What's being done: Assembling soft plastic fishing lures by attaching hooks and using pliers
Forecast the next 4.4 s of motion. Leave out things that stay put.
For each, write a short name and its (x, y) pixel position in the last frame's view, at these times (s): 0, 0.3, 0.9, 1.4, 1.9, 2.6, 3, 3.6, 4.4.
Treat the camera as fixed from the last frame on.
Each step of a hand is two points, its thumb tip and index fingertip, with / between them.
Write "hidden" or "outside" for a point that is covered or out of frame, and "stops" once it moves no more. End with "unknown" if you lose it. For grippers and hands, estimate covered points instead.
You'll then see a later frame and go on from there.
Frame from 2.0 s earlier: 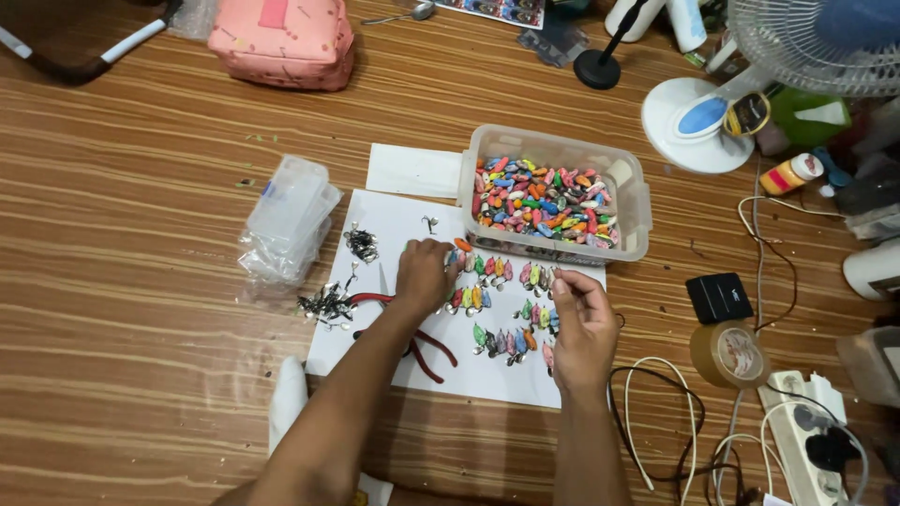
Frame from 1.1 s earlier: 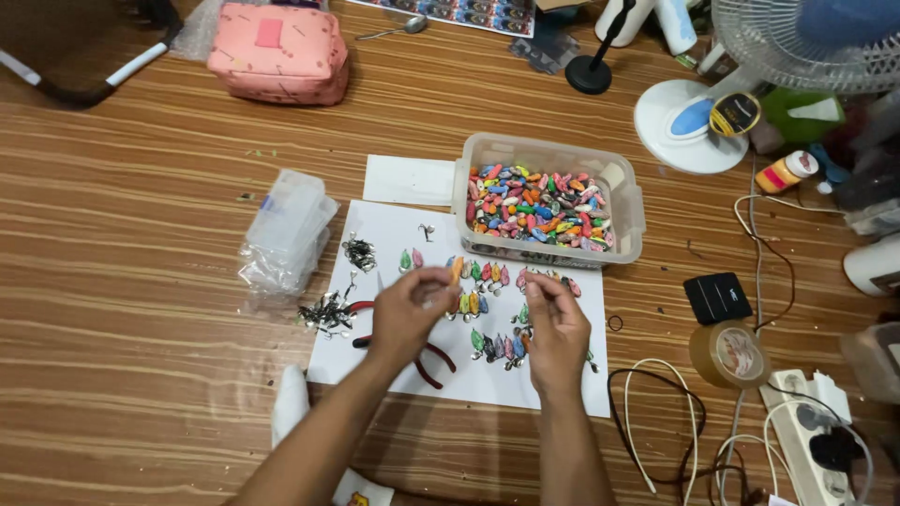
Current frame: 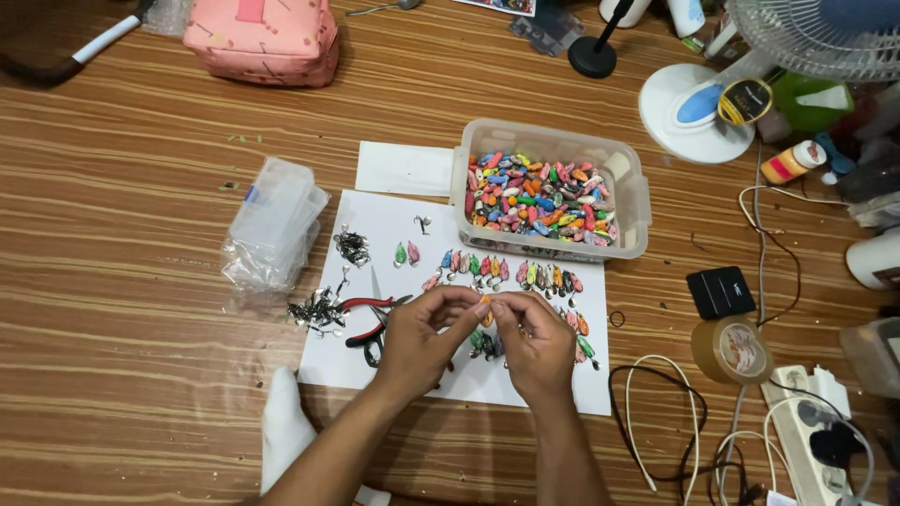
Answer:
clear plastic tub of colorful lures: (550, 190) (550, 190) (550, 190) (562, 188) (557, 201) stops
orange soft lure: (487, 308) (502, 290) (489, 244) hidden hidden hidden hidden hidden hidden
left hand: (486, 314)/(481, 298) (483, 312)/(484, 301) (470, 270)/(467, 258) (487, 233)/(492, 225) (474, 254)/(477, 251) (472, 259)/(475, 256) (469, 259)/(475, 255) (468, 226)/(475, 216) (504, 248)/(506, 226)
right hand: (495, 306)/(488, 300) (505, 303)/(493, 302) (536, 288)/(521, 277) (560, 276)/(551, 266) (555, 279)/(563, 266) (559, 273)/(560, 264) stops

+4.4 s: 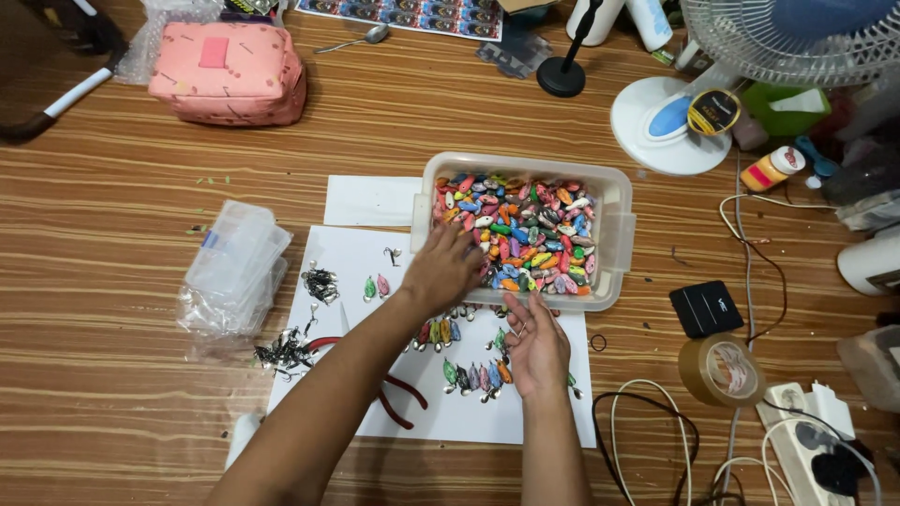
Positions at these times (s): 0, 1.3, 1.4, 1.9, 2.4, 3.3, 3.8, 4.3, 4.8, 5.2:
left hand: (474, 276)/(476, 252) (441, 231)/(443, 217) (438, 231)/(440, 219) (456, 253)/(460, 244) (462, 259)/(468, 252) (465, 262)/(465, 257) (464, 261)/(469, 240) (509, 287)/(519, 246) (481, 270)/(484, 237) (560, 238)/(566, 232)
right hand: (535, 300)/(532, 291) (541, 299)/(533, 293) (547, 299)/(536, 293) (553, 297)/(543, 296) (552, 297)/(545, 297) (553, 297)/(544, 296) (558, 299)/(545, 296) (565, 297)/(549, 292) (568, 298)/(551, 291) (575, 299)/(551, 291)

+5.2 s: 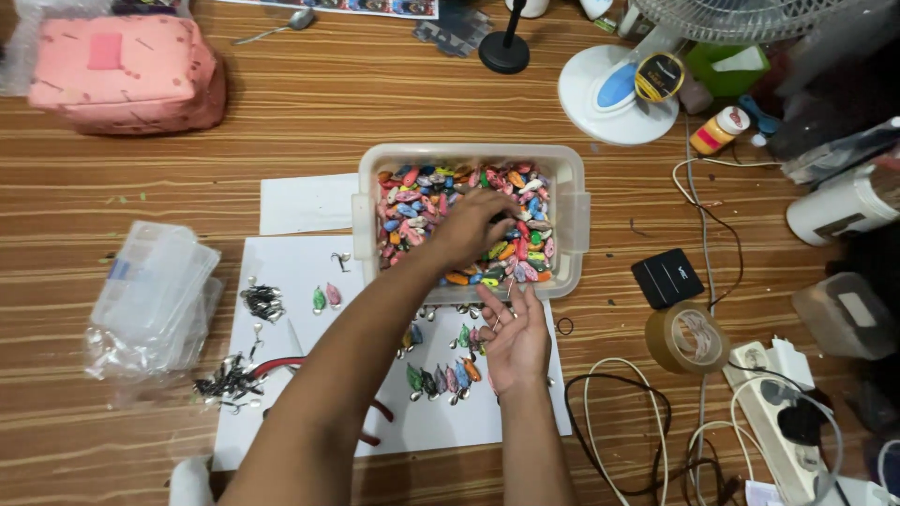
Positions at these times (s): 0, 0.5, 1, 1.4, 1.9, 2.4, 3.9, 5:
clear plastic tub of colorful lures: (471, 222) (466, 212) (467, 211) (468, 213) (470, 217) (459, 207) (439, 219) (439, 219)
gray-brown soft lure: hidden hidden hidden (471, 203) (408, 227) (418, 225) (342, 337) (279, 335)
left hand: (511, 224)/(517, 217) (523, 227)/(531, 224) (535, 230)/(530, 218) (479, 214)/(469, 202) (401, 239)/(407, 224) (419, 235)/(414, 219) (318, 376)/(324, 318) (288, 355)/(276, 323)
right hand: (532, 287)/(508, 280) (551, 280)/(522, 271) (551, 281)/(523, 270) (550, 280)/(522, 270) (550, 281)/(521, 269) (551, 278)/(525, 265) (369, 361)/(366, 338) (341, 403)/(345, 383)

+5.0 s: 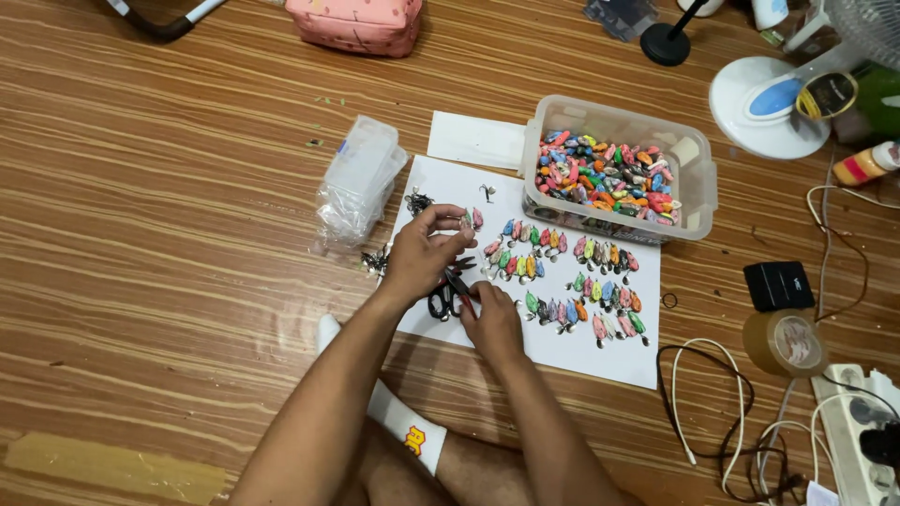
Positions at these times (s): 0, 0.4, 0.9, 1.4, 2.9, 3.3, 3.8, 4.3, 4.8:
gray-brown soft lure: (467, 221) (462, 215) (462, 224) (463, 229) (517, 231) (593, 204) hidden hidden hidden
black-handled scissors: (442, 295) (439, 293) (440, 289) (436, 293) (451, 257) stops
left hand: (472, 236)/(464, 212) (468, 233)/(460, 217) (470, 236)/(461, 220) (470, 237)/(466, 223) (500, 227)/(510, 209) (545, 224)/(554, 191) (540, 215)/(552, 200) (541, 214)/(553, 195) (544, 207)/(552, 187)
right hand: (462, 307)/(470, 291) (437, 307)/(453, 306) (431, 311)/(452, 311) (432, 305)/(447, 314) (520, 251)/(526, 239) (593, 218)/(603, 212) (652, 202)/(661, 189) (654, 194)/(660, 185) (634, 200)/(648, 179)

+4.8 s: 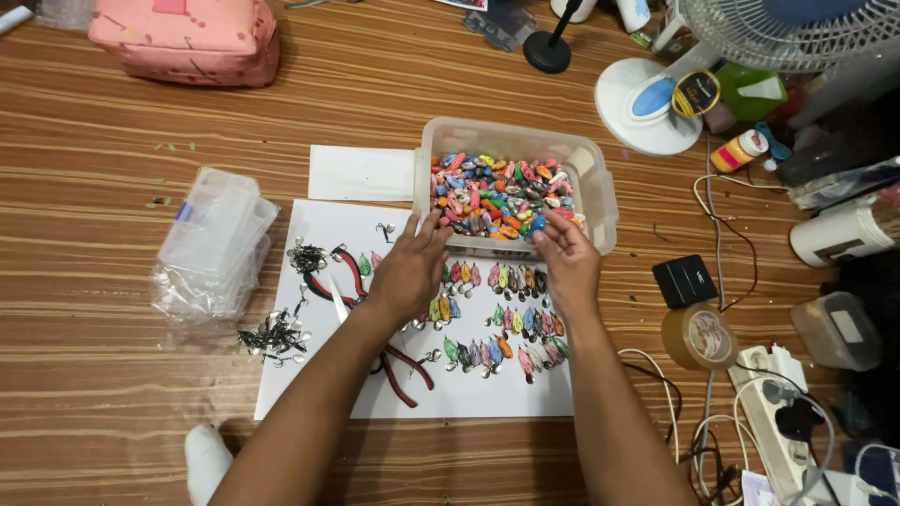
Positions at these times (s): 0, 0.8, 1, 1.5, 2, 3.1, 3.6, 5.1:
blue speckled soft lure: (539, 224) (456, 282) (445, 298) (432, 336) (427, 362) (455, 351) (437, 350) (432, 344)
left hand: (445, 255)/(450, 230) (444, 292)/(454, 267) (427, 306)/(439, 284) (427, 348)/(422, 313) (437, 377)/(424, 347) (445, 371)/(458, 340) (435, 367)/(444, 334) (421, 352)/(427, 318)
right hand: (537, 234)/(548, 209) (448, 299)/(471, 278) (440, 317)/(458, 290) (433, 361)/(452, 338) (441, 381)/(445, 371) (474, 363)/(466, 353) (445, 373)/(448, 358) (435, 371)/(448, 359)

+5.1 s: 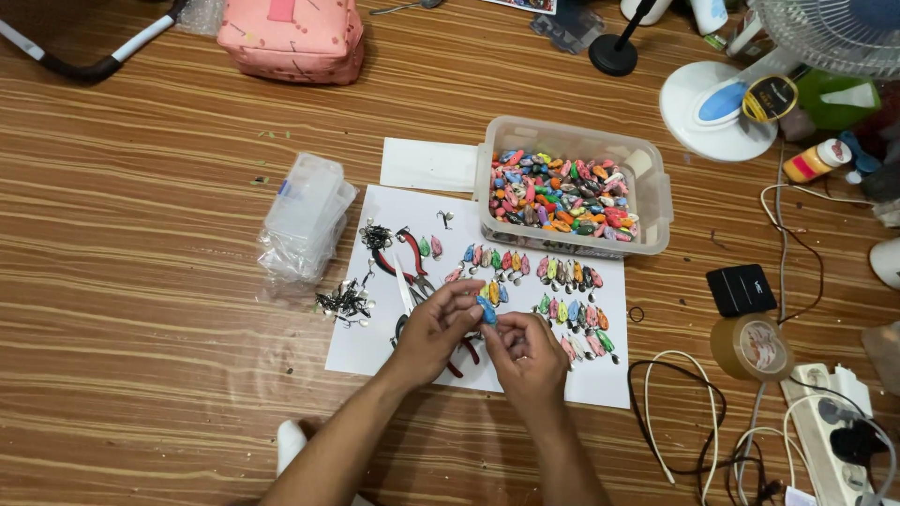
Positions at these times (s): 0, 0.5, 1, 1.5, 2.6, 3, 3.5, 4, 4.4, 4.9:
clear plastic tub of colorful lures: (572, 187) (572, 187) (572, 187) (572, 187) (585, 191) (591, 189) (590, 189) (588, 188) (591, 192) (582, 190)
blue speckled soft lure: (487, 309) (491, 312) (492, 312) (475, 268) hidden hidden hidden hidden hidden hidden
light blue soft lure: hidden hidden hidden hidden hidden hidden hidden hidden (526, 149) (570, 188)
left hand: (477, 315)/(484, 287) (475, 311)/(495, 294) (472, 311)/(496, 295) (472, 279)/(476, 255) (506, 246)/(496, 240) (508, 251)/(499, 246) (509, 252)/(499, 248) (506, 252)/(497, 245) (504, 252)/(496, 247) (506, 239)/(500, 234)
right hand: (488, 334)/(500, 324) (487, 333)/(503, 333) (485, 332)/(503, 329) (540, 270)/(547, 248) (539, 175)/(541, 174) (527, 152)/(529, 139) (536, 167)/(539, 141) (519, 149)/(521, 142) (526, 154)/(529, 153) (582, 188)/(576, 180)

